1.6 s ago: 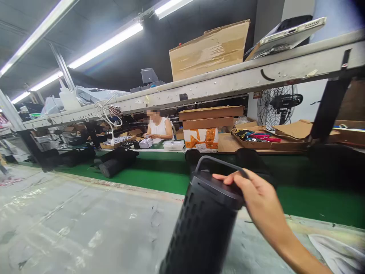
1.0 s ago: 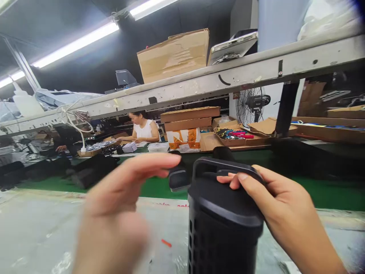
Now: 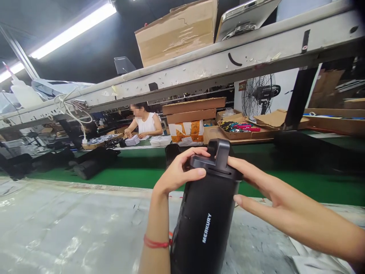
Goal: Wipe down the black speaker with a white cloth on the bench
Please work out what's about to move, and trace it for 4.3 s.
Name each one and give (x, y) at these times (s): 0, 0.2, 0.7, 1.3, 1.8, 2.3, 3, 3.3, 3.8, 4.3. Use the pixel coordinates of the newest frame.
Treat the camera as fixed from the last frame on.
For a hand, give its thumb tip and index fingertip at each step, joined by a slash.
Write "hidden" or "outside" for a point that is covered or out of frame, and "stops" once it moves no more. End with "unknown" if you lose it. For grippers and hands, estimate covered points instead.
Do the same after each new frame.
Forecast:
black Merkury speaker with handle: (205, 215) (203, 213) (197, 211) (197, 209) (198, 211) (200, 209) (228, 220) (230, 220) (232, 221) (255, 218)
left hand: (208, 171)/(208, 157) (210, 169)/(209, 157) (195, 158)/(195, 154) (190, 155)/(186, 157) (193, 155)/(191, 155) (195, 154)/(192, 154) (218, 153)/(210, 153) (214, 151)/(215, 156) (179, 141)/(193, 139) (208, 139)/(208, 132)
right hand: (231, 190)/(221, 159) (227, 184)/(218, 157) (210, 189)/(218, 153) (201, 222)/(203, 173) (201, 202)/(213, 163) (202, 218)/(217, 172) (224, 161)/(220, 160) (224, 158)/(219, 160) (221, 163)/(211, 164) (223, 165)/(227, 146)

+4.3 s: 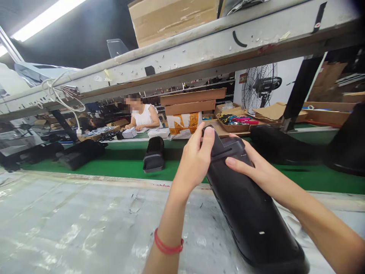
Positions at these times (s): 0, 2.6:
black Merkury speaker with handle: (251, 204) (238, 214)
left hand: (207, 127)/(207, 121) (232, 147)/(214, 135)
right hand: (222, 153)/(225, 136) outside

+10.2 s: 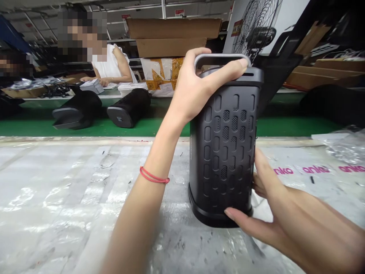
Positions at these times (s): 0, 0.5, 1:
black Merkury speaker with handle: (224, 145) (222, 144) (232, 146)

